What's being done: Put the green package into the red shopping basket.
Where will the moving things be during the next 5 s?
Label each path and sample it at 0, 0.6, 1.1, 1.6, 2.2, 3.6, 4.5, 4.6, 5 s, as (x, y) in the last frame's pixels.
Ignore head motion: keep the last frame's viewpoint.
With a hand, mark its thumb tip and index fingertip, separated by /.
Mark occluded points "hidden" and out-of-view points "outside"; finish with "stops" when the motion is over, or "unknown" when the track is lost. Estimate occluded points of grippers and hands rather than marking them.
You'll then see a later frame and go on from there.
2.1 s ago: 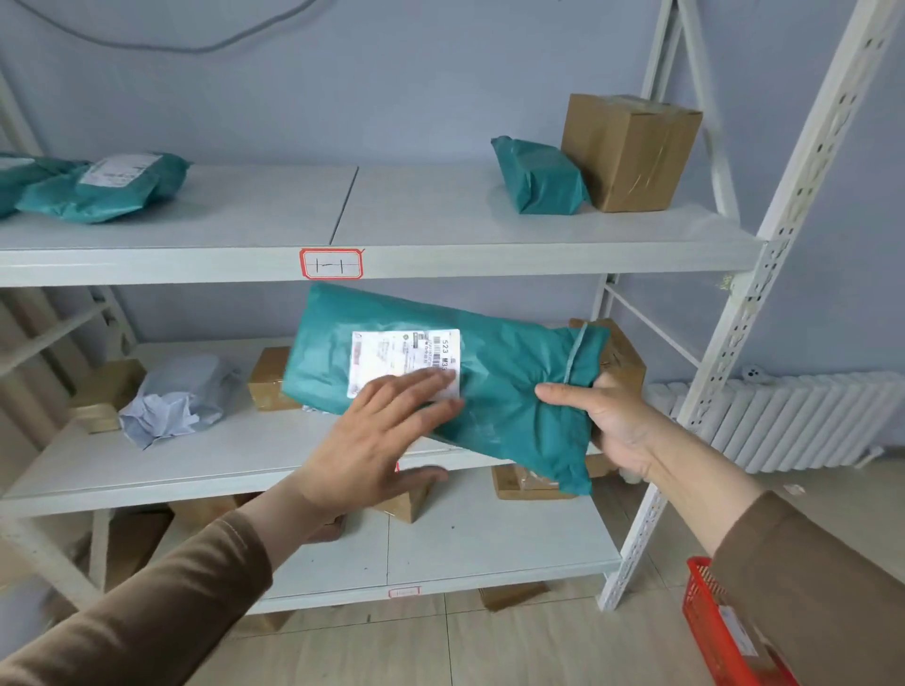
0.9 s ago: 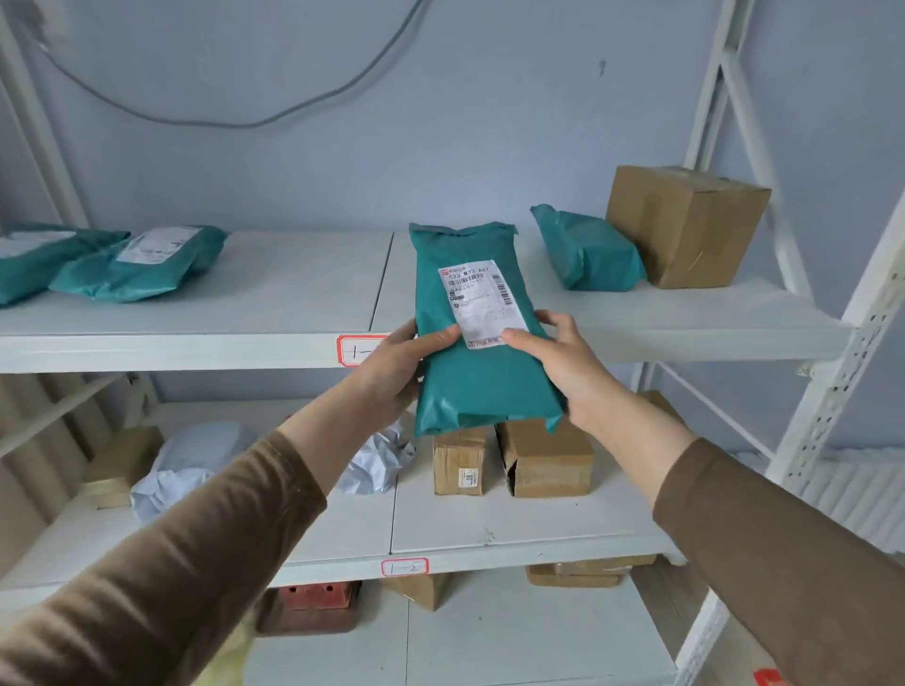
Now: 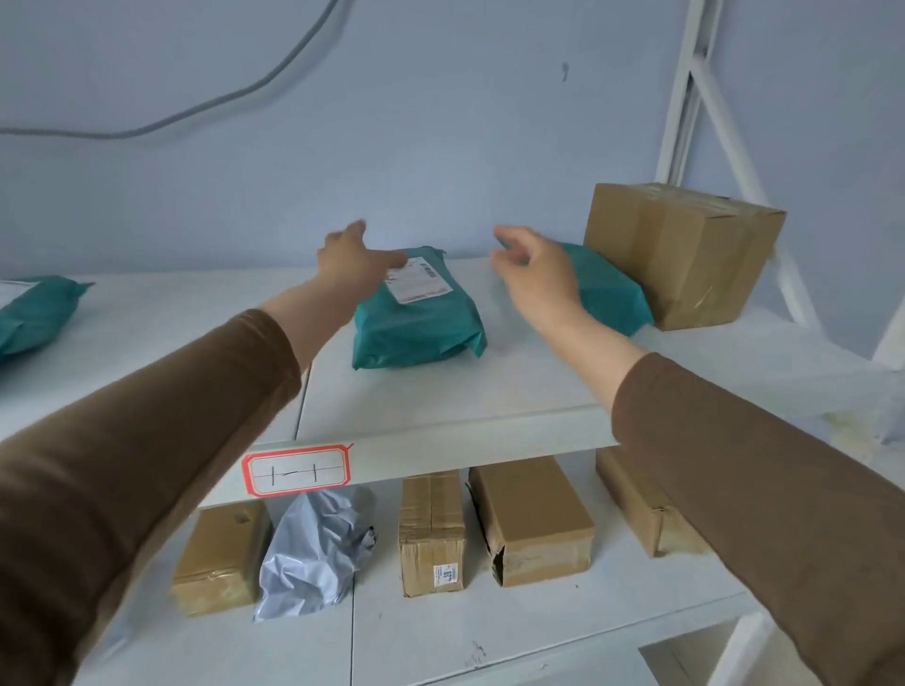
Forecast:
green package with handwritten label: (605, 290) (584, 287) (775, 392) outside outside outside outside outside outside
left hand: (407, 253)/(361, 223) (590, 296)/(583, 300) (727, 460)/(689, 443) outside outside outside outside outside outside
right hand: (498, 251)/(497, 229) (595, 282)/(606, 293) (788, 466)/(771, 416) outside outside outside outside outside outside

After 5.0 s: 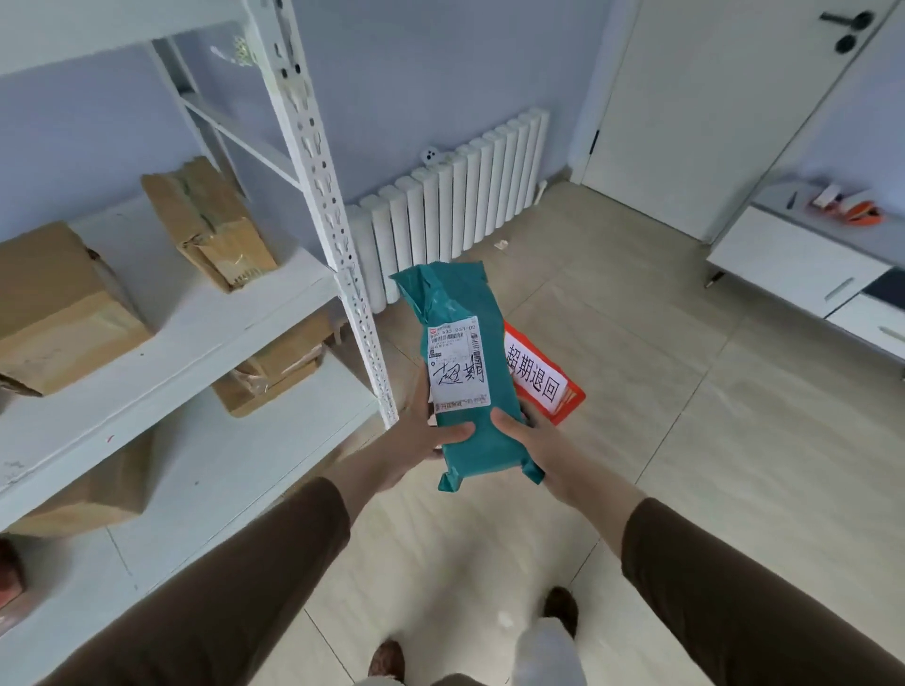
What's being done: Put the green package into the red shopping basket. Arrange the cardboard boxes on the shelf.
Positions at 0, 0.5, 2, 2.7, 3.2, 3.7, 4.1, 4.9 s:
green package with handwritten label: (467, 375) (600, 345) (502, 406) (499, 415) (500, 419) (508, 404) (498, 401) (498, 401)
left hand: (483, 424)/(450, 356) (623, 390)/(586, 347) (517, 426)/(495, 412) (496, 412)/(502, 423) (497, 420)/(500, 430) (517, 419)/(499, 414) (500, 352)/(478, 352) (144, 169)/(135, 139)
right hand: (479, 409)/(491, 393) (631, 357)/(623, 368) (518, 409)/(514, 412) (513, 419)/(509, 417) (512, 423)/(510, 424) (516, 404)/(517, 410) (513, 324)/(508, 326) (246, 107)/(206, 91)

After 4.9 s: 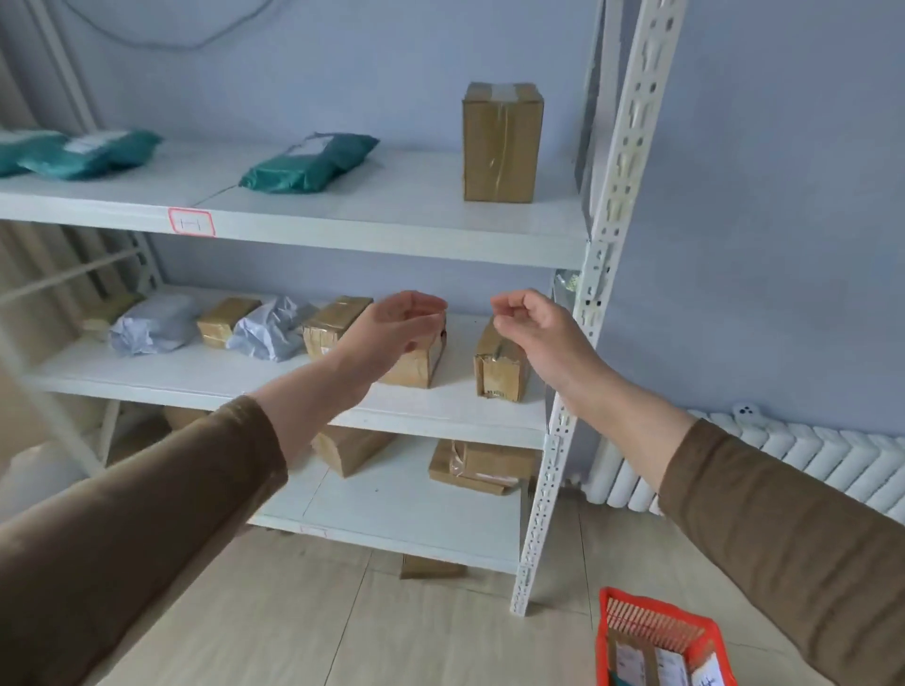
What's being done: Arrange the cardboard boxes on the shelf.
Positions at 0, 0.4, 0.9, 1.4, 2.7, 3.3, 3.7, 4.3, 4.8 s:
large cardboard box: (502, 141) (502, 141) (502, 141) (489, 138) (372, 346) (393, 363) (369, 355) (378, 207) (412, 129)
left hand: (438, 324)/(445, 312) (414, 173)/(423, 161) (461, 73)/(449, 94) (479, 99)/(481, 121) (294, 354)/(350, 336) (340, 363)/(391, 352) (342, 354)/(389, 367) (335, 221)/(366, 210) (401, 108)/(435, 141)
right hand: (498, 321)/(491, 307) (457, 155)/(478, 136) (507, 55)/(543, 58) (509, 85)/(529, 113) (323, 440)/(354, 376) (440, 395)/(463, 385) (376, 396)/(462, 343) (509, 222)/(484, 244) (501, 96)/(488, 128)

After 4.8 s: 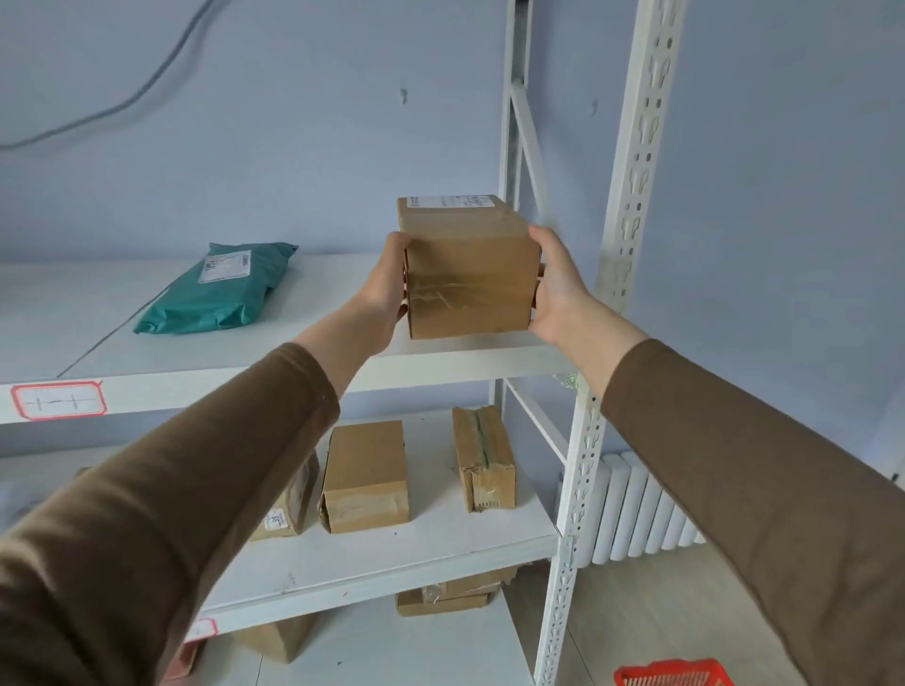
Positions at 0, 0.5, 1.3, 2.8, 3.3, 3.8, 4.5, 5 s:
large cardboard box: (468, 269) (460, 263) (463, 304) stops
narrow cardboard box: (484, 457) (484, 457) (484, 457) (545, 559) (589, 634) (525, 623) (538, 588) (500, 502)
left hand: (407, 234)/(434, 263) (427, 236)/(439, 252) (470, 441)/(471, 427) outside/(551, 612) outside (478, 665)/(517, 665) (520, 646)/(521, 622) (494, 522)/(479, 527)
right hand: (527, 221)/(502, 249) (507, 226)/(505, 254) (541, 431)/(537, 419) (614, 644)/(608, 640) outside outside/(608, 653) outside/(601, 628) (529, 517)/(525, 524)

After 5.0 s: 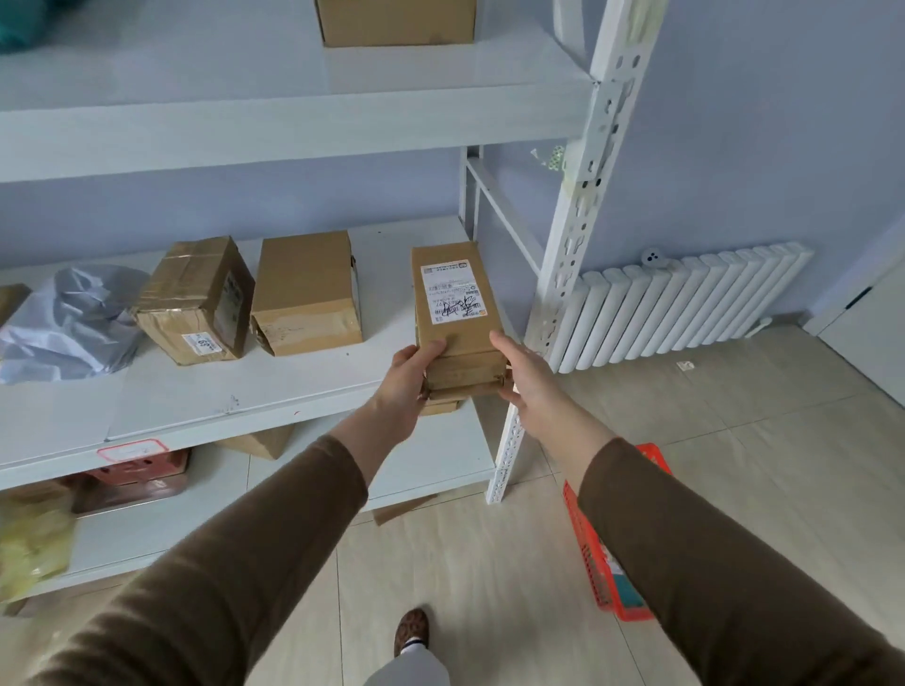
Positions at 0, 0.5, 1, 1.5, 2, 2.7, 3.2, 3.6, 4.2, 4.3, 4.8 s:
narrow cardboard box: (458, 320) (443, 270) (439, 264) (446, 266) stops
medium cardboard box with torn flap: (307, 291) (307, 291) (307, 291) (308, 288) (310, 281) (378, 395) (443, 435) (413, 385) (361, 360) (360, 358) (347, 329)
left hand: (448, 341)/(434, 347) (437, 272)/(432, 282) (387, 275)/(365, 266) (269, 288)/(252, 293) (268, 309)/(270, 302) (318, 437)/(320, 394) (392, 520)/(393, 389) (375, 567)/(309, 412) (301, 439)/(331, 425) (289, 433)/(321, 420) (288, 400)/(288, 375)
right hand: (488, 335)/(483, 343) (470, 278)/(463, 285) (440, 264)/(448, 236) (326, 274)/(353, 283) (341, 292)/(351, 288) (471, 416)/(453, 375) (515, 409)/(464, 428) (489, 370)/(457, 364) (348, 451)/(414, 345) (366, 447)/(401, 360) (414, 354)/(428, 335)

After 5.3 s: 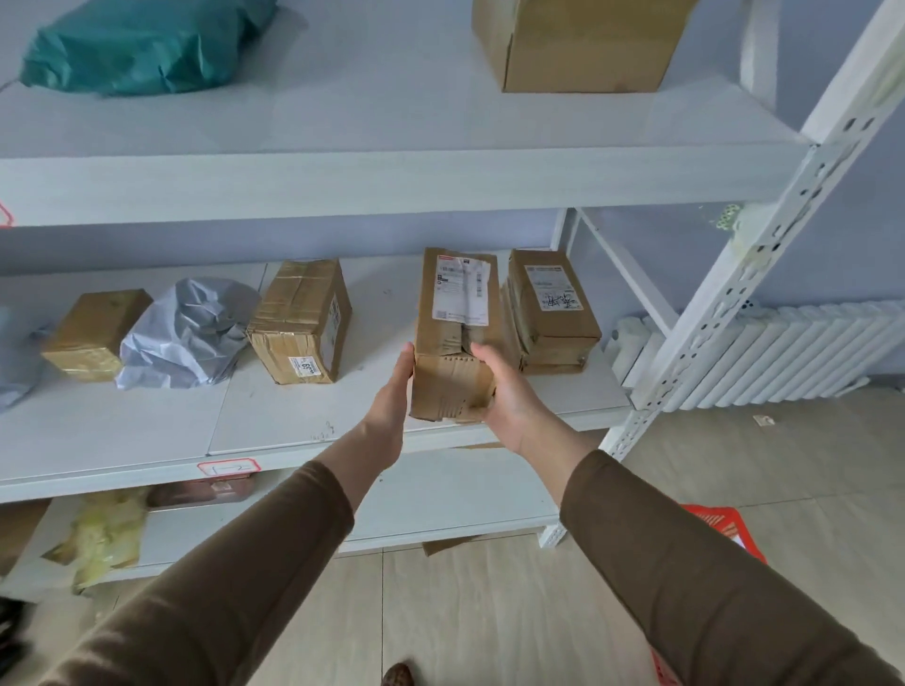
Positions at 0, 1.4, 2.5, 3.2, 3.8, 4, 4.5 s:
medium cardboard box with torn flap: (455, 335) (428, 304) stops
heavily taped cardboard box with small sticker: (301, 321) (301, 321) (260, 331) (200, 513) (250, 497) (260, 476) (308, 475)
left hand: (411, 343)/(439, 352) (287, 317)/(261, 298) (227, 376)/(235, 358) (111, 644)/(172, 533) (170, 578)/(231, 533) (199, 579)/(236, 534) (175, 573)/(206, 472)
right hand: (466, 344)/(458, 345) (336, 309)/(348, 289) (238, 373)/(278, 337) outside/(164, 633) (249, 628)/(311, 511) (212, 650)/(315, 499) (340, 510)/(340, 503)

